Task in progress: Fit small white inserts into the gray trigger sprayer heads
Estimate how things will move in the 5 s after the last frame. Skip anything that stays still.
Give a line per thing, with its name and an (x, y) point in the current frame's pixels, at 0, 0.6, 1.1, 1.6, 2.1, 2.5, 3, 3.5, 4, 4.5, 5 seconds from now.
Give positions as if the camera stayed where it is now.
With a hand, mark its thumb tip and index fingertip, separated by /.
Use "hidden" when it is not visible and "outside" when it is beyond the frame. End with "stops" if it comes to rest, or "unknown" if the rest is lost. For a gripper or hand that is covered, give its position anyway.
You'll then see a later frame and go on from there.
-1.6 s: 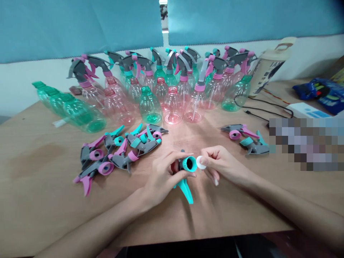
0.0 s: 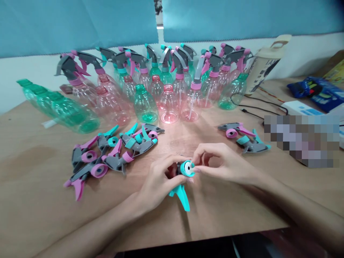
gray and teal trigger sprayer head: (181, 178) (181, 179) (180, 177) (181, 171) (179, 170) (179, 172) (179, 171) (177, 171) (179, 168) (190, 174) (192, 177)
white ring insert: (189, 168) (189, 172) (189, 169) (188, 163) (187, 163) (186, 164) (184, 162) (183, 161) (182, 161) (190, 169) (192, 176)
left hand: (190, 180)/(191, 164) (192, 180)/(191, 166) (194, 179)/(192, 166) (191, 171)/(190, 157) (188, 170)/(188, 156) (188, 172)/(188, 158) (188, 169)/(188, 156) (187, 171)/(187, 155) (187, 173)/(185, 153) (194, 180)/(197, 160) (194, 181)/(202, 167)
right hand: (193, 170)/(195, 167) (198, 174)/(194, 171) (194, 174)/(191, 167) (197, 167)/(190, 161) (190, 166)/(186, 163) (192, 166)/(189, 163) (189, 163)/(186, 160) (189, 167)/(185, 164) (217, 142)/(223, 140) (203, 160)/(205, 143) (196, 180)/(181, 148)

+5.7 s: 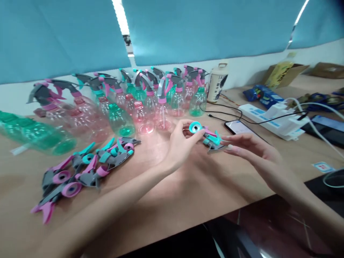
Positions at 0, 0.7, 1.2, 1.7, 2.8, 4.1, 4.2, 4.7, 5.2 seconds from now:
gray and teal trigger sprayer head: (197, 131) (210, 140) stops
gray and teal trigger sprayer head: (118, 158) (118, 158) (116, 162) (139, 167) (148, 168) (152, 166) stops
white ring insert: hidden hidden hidden (141, 167) (155, 170) stops
left hand: (204, 131)/(197, 126) (163, 159)/(159, 150) (112, 165)/(101, 166) (144, 172)/(142, 164) (155, 176)/(157, 166) (156, 174)/(162, 160) (156, 174)/(162, 160) (156, 174)/(163, 155) (156, 174)/(161, 155)
right hand: (230, 148)/(228, 141) (206, 168)/(201, 169) (138, 174)/(138, 171) (150, 161)/(153, 158) (159, 170)/(157, 169) (163, 166)/(157, 171) (164, 167)/(158, 171) (164, 170)/(158, 174) (167, 178)/(160, 177)

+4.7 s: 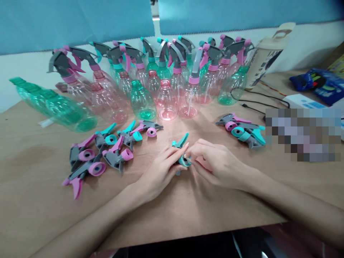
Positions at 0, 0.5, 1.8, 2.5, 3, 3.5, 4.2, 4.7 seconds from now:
gray and teal trigger sprayer head: (181, 157) (180, 156) (181, 156) (182, 158) (178, 156) (176, 152) (177, 153) (182, 159)
white ring insert: (186, 159) (185, 158) hidden hidden (186, 159) (184, 158) (191, 152) (190, 161)
left hand: (184, 165)/(194, 145) (183, 164)/(191, 144) (185, 165)/(195, 153) (188, 168)/(189, 166) (184, 165)/(192, 153) (181, 160)/(187, 148) (182, 162)/(188, 150) (186, 169)/(193, 155)
right hand: (196, 162)/(190, 166) (199, 172)/(195, 170) (192, 163)/(186, 164) (197, 168)/(188, 172) (193, 165)/(185, 164) (194, 163)/(187, 166) (193, 157)/(195, 148) (191, 166)/(195, 147)

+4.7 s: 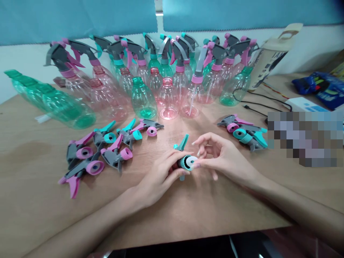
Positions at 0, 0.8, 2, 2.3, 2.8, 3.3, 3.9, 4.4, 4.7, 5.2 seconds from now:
gray and teal trigger sprayer head: (183, 160) (186, 162) (183, 160) (185, 160) (185, 163) (187, 162) (185, 159) (209, 133) (233, 121) (241, 120)
white ring insert: (191, 162) (192, 164) (189, 163) (190, 163) (191, 166) (192, 166) (195, 169) (226, 141) hidden hidden
left hand: (187, 170)/(194, 156) (191, 172)/(196, 160) (189, 171)/(197, 157) (190, 171)/(199, 158) (191, 173)/(199, 162) (191, 174)/(197, 160) (194, 179)/(199, 162) (221, 145)/(232, 135) (234, 121)/(254, 117) (204, 139)/(208, 135)
right hand: (192, 167)/(196, 148) (201, 167)/(198, 161) (195, 167)/(184, 153) (197, 166)/(188, 150) (196, 169)/(187, 159) (198, 166)/(195, 157) (213, 159)/(208, 152) (276, 185)/(262, 176) (292, 185)/(279, 180) (272, 137)/(262, 132)

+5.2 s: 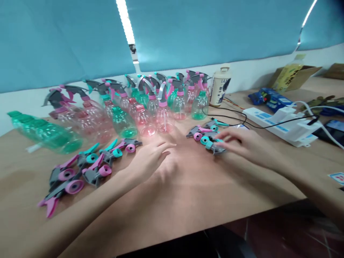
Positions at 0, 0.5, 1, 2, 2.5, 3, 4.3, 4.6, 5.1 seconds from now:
gray and pink trigger sprayer head: (130, 145) (130, 145) (130, 145) (136, 150) (112, 154) (55, 185) (131, 172) (136, 176) (137, 176)
white ring insert: hidden hidden hidden hidden (107, 150) (52, 177) (135, 165) (141, 169) (141, 169)
left hand: (169, 152)/(175, 148) (158, 171)/(165, 165) (159, 170)/(164, 165) (132, 150)/(141, 150) (112, 155)/(105, 147) (67, 185)/(59, 169) (135, 171)/(136, 160) (139, 175)/(143, 164) (140, 174)/(144, 164)
right hand: (216, 143)/(213, 140) (192, 138)/(192, 134) (188, 147)/(186, 138) (167, 151)/(168, 151) (137, 188)/(139, 173) (105, 190)/(109, 164) (139, 180)/(139, 173) (141, 182)/(143, 179) (140, 179)/(146, 178)

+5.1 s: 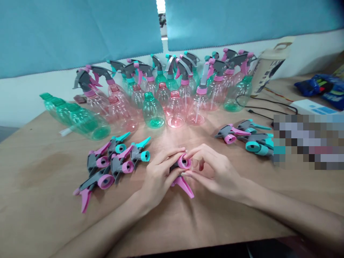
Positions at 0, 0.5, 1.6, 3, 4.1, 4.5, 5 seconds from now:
gray and pink trigger sprayer head: (180, 168) (182, 168) (182, 165) (185, 172) stops
white ring insert: (185, 161) (189, 162) (192, 158) (192, 165) stops
left hand: (183, 166)/(189, 156) (187, 167)/(191, 157) (187, 166)/(190, 159) (191, 172)/(193, 163) (190, 171)/(195, 162) (189, 171)/(193, 160) (190, 171)/(195, 164)
right hand: (188, 173)/(197, 172) (190, 174)/(196, 171) (194, 160)/(197, 161) (198, 157)/(199, 149) (199, 169)/(192, 161) (196, 168)/(195, 161) (196, 169)/(200, 162)

